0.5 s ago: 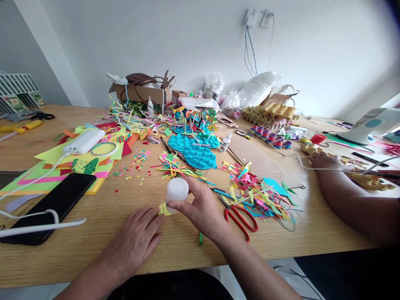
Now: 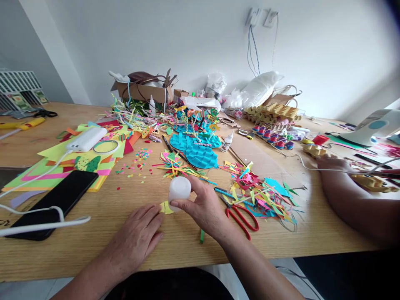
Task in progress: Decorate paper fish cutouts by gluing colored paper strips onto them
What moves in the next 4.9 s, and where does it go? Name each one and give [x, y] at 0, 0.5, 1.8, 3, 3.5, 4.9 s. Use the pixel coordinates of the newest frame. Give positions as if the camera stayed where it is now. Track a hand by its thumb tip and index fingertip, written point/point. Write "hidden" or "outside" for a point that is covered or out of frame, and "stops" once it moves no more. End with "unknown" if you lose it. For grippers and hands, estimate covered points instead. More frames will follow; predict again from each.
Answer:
white plastic glue bottle: [179, 192] [172, 194] [180, 185] [168, 185] [180, 188] [172, 183]
right hand: [168, 201]/[175, 191] [163, 204]/[170, 196] [170, 195]/[178, 188] [158, 195]/[167, 185] [170, 198]/[179, 189] [162, 193]/[171, 185]

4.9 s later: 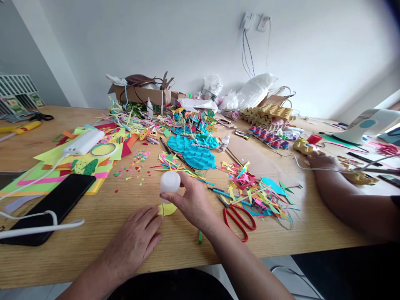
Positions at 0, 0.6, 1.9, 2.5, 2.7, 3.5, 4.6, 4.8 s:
white plastic glue bottle: [169, 184] [203, 181] [219, 160] [223, 154] [225, 155] [229, 152] [198, 203] [194, 204]
left hand: [158, 229]/[165, 220] [155, 224]/[164, 217] [213, 188]/[212, 180] [165, 182]/[169, 184] [165, 185]/[167, 185] [163, 187]/[167, 187] [144, 213]/[160, 217] [147, 213]/[161, 216]
right hand: [160, 195]/[169, 187] [211, 173]/[207, 170] [220, 171]/[219, 155] [226, 160]/[226, 152] [227, 161]/[226, 155] [229, 158]/[230, 150] [204, 210]/[197, 198] [201, 212]/[194, 199]

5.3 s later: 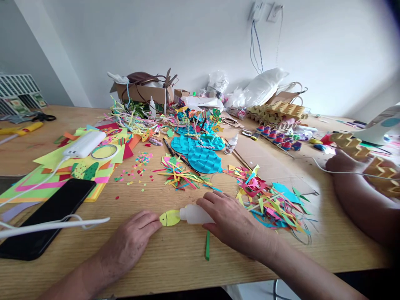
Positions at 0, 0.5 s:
white plastic glue bottle: [197, 214] [205, 211]

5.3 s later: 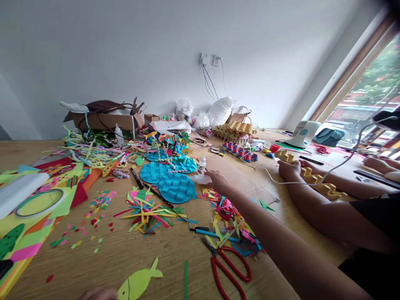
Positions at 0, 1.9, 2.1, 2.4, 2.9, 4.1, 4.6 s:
green paper strip: [186, 280] [186, 280] [186, 280] [186, 280] [186, 293] [182, 293] outside
right hand: [204, 180]/[204, 175] [207, 184]/[205, 175] [202, 193]/[196, 182] [194, 252]/[188, 246] [189, 282]/[186, 293] [193, 293]/[192, 299] outside

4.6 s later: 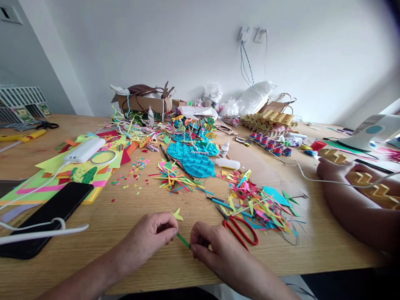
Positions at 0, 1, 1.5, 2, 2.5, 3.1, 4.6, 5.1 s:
green paper strip: [184, 241] [172, 253] [164, 236] [163, 230] [163, 229] [163, 227] [162, 228] [162, 236]
left hand: [177, 230]/[174, 237] [165, 229]/[159, 232] [161, 217]/[157, 223] [160, 210]/[157, 218] [160, 210]/[159, 215] [160, 210]/[158, 216] [160, 209]/[159, 215] [160, 204]/[162, 209]
right hand: [197, 246]/[194, 252] [175, 244]/[167, 249] [166, 237]/[163, 246] [164, 234]/[162, 241] [163, 235]/[161, 240] [165, 234]/[163, 241] [164, 233]/[161, 240] [157, 261]/[165, 254]

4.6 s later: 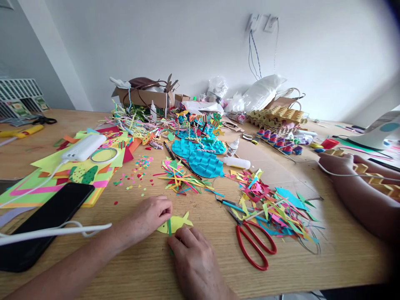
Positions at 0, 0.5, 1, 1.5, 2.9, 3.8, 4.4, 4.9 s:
green paper strip: [170, 233] [170, 243] stops
left hand: [167, 212]/[166, 219] [166, 207]/[169, 213] [160, 256]/[179, 251] [165, 265]/[178, 250] [135, 240]/[161, 234] [165, 198]/[177, 202] [157, 184]/[166, 185] [157, 184]/[166, 186]
right hand: [173, 240]/[170, 249] [167, 276]/[175, 266] [180, 226]/[172, 233] [174, 226]/[170, 233] [179, 254]/[167, 260] [209, 189]/[206, 192] [197, 179]/[195, 181] [204, 174]/[203, 177]

